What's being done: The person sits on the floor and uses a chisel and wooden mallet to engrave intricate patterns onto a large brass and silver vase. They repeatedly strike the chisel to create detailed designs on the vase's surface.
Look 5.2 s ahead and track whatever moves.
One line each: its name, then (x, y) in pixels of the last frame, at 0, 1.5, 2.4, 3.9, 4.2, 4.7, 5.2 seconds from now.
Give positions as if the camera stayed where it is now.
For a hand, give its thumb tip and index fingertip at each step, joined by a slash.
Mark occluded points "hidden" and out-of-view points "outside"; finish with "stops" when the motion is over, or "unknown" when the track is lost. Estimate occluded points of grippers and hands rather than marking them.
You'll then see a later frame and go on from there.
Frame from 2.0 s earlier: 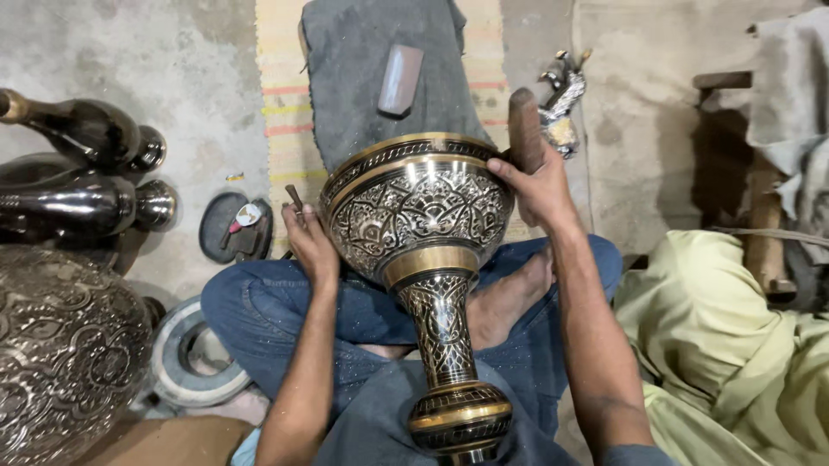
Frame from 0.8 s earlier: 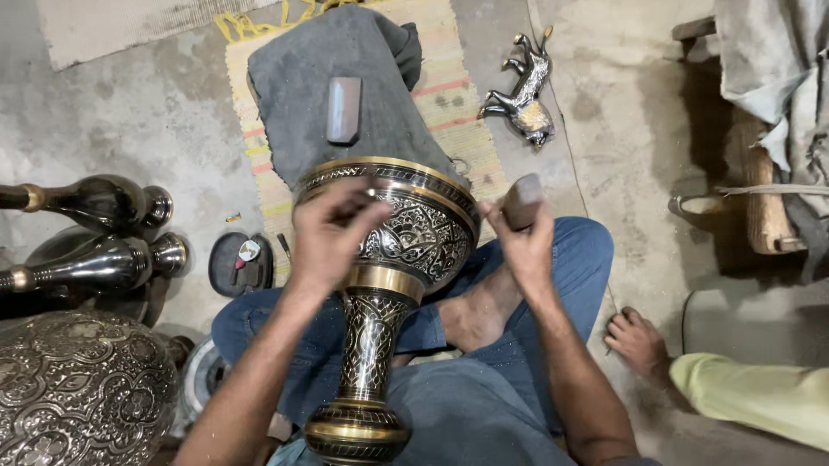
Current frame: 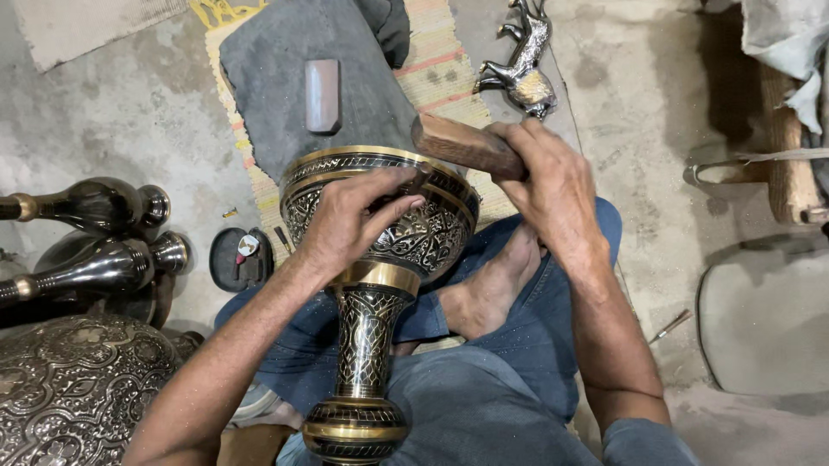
wooden mallet stick: (499, 155) (514, 150) (520, 151) (507, 173) (507, 174) (526, 148) (523, 146)
right hand: (501, 179)/(498, 132) (515, 173)/(523, 137) (504, 169)/(516, 142) (514, 183)/(509, 161) (519, 184)/(514, 159) (526, 168)/(527, 131) (509, 178)/(529, 157)

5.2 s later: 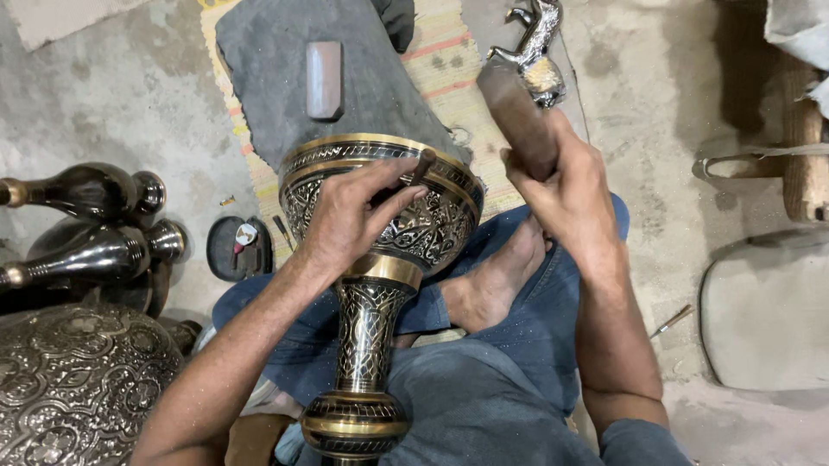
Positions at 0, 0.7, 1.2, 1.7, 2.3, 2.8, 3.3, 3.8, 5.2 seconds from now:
wooden mallet stick: (531, 133) (511, 140) (521, 137) (527, 132) (512, 159) (514, 152) (516, 157) (509, 145) (504, 132)
small metal chisel: (420, 171) (416, 170) (416, 173) (414, 171) (407, 183) (409, 176) (405, 180) (408, 170) (406, 169)
right hand: (515, 166)/(537, 145) (510, 176)/(523, 122) (521, 166)/(531, 132) (509, 154)/(522, 119) (522, 170)/(515, 136) (529, 163)/(524, 133) (528, 160)/(519, 143) (523, 161)/(525, 129) (518, 151)/(518, 116)

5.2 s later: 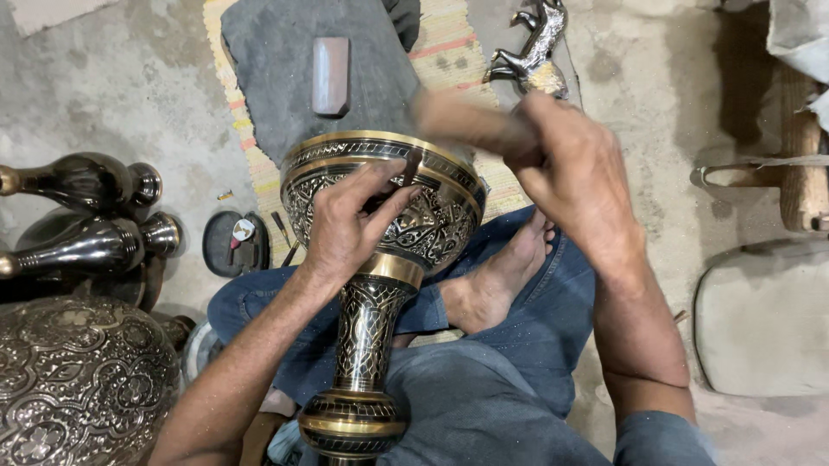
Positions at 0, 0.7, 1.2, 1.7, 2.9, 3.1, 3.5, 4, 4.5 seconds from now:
wooden mallet stick: (510, 135) (502, 125) (498, 140) (496, 130) (504, 133) (500, 133) (485, 105) (491, 129) (478, 98)
small metal chisel: (411, 168) (404, 169) (397, 178) (395, 173) (386, 188) (384, 189) (389, 167) (383, 182) (384, 172)
left hand: (410, 196)/(403, 165) (409, 195)/(398, 163) (407, 195)/(400, 166) (406, 193)/(396, 164) (399, 193)/(386, 172) (397, 194)/(390, 172) (397, 192)/(388, 164) (398, 194)/(387, 177) (395, 193)/(380, 168)
right hand: (523, 154)/(525, 120) (515, 148)/(517, 117) (514, 140)/(513, 125) (510, 137)/(509, 113) (512, 137)/(501, 110) (507, 143)/(498, 111) (500, 134)/(500, 90) (507, 128)/(500, 108) (492, 114)/(481, 76)

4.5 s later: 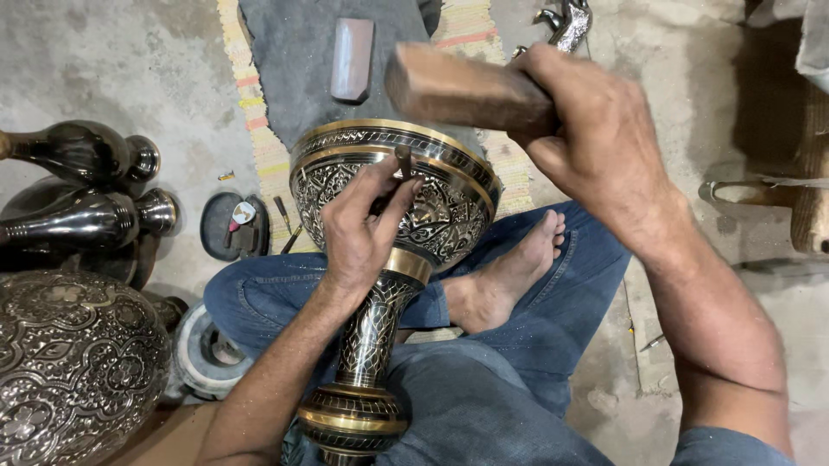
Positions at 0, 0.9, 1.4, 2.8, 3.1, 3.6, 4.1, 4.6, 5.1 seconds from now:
wooden mallet stick: (516, 101) (505, 122) (526, 128) (523, 122) (515, 116) (495, 114) (491, 117) (515, 128) (511, 127)
small metal chisel: (403, 166) (399, 173) (394, 193) hidden (394, 184) (398, 176) (396, 175) hidden hidden
left hand: (412, 188)/(399, 161) (410, 191)/(398, 169) (412, 193)/(403, 175) (406, 191)/(393, 174) (408, 190)/(397, 172) (406, 199)/(390, 176) (408, 195)/(395, 176) stops
right hand: (526, 118)/(523, 79) (514, 121)/(523, 98) (528, 133)/(518, 106) (525, 118)/(506, 98) (509, 126)/(507, 96) (502, 132)/(510, 93) (499, 138)/(499, 98) (516, 119)/(500, 101) (512, 134)/(501, 112)

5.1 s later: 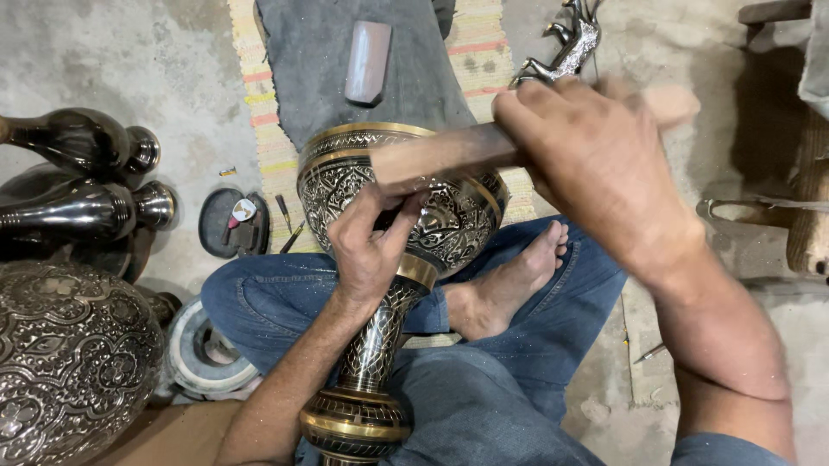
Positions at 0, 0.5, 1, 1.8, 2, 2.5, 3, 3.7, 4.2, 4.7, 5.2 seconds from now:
wooden mallet stick: (528, 137) (532, 137) (509, 134) (509, 122) (505, 126) (525, 135) (508, 121) (498, 134) (490, 125) (526, 138) (531, 138)
small metal chisel: hidden hidden (405, 184) (401, 179) (404, 182) (399, 192) (399, 184) (401, 184) (398, 183) (401, 202) (354, 221)
right hand: (528, 145)/(521, 122) (531, 143)/(518, 115) (528, 140)/(524, 110) (509, 136)/(522, 109) (519, 154)/(528, 115) (529, 141)/(514, 111) (517, 132)/(516, 100) (512, 148)/(515, 119) (508, 145)/(514, 115) (524, 145)/(519, 118) (527, 129)/(512, 103)

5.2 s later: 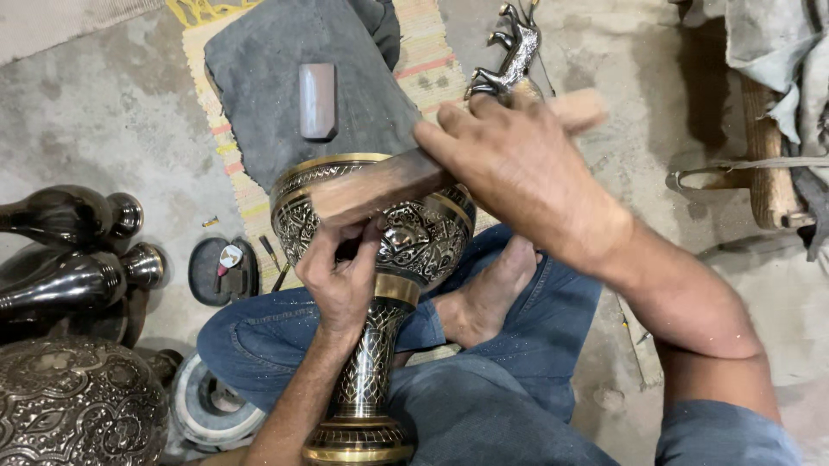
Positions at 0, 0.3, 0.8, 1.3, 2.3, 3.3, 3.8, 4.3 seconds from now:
engraved brass and silver vase: (380, 277) (380, 277) (375, 280) (377, 273) (406, 271) (390, 294) stops
wooden mallet stick: (456, 158) (449, 160) (514, 178) (523, 294) (522, 413) (503, 388) stops
small metal chisel: (317, 256) (291, 271) (248, 297) (281, 362) (335, 357) (302, 326) (277, 355) hidden
left hand: (376, 225)/(359, 218) (377, 229)/(363, 220) (262, 281)/(250, 273) (285, 358)/(284, 352) (334, 355)/(332, 345) (310, 327)/(308, 316) (281, 353)/(278, 345) (128, 432)/(124, 413)
right hand: (458, 148)/(436, 128) (465, 165)/(438, 130) (484, 211)/(494, 185) (513, 307)/(536, 272) (407, 334)/(377, 350) (508, 334)/(518, 310) (557, 331)/(577, 354) outside/(767, 461)

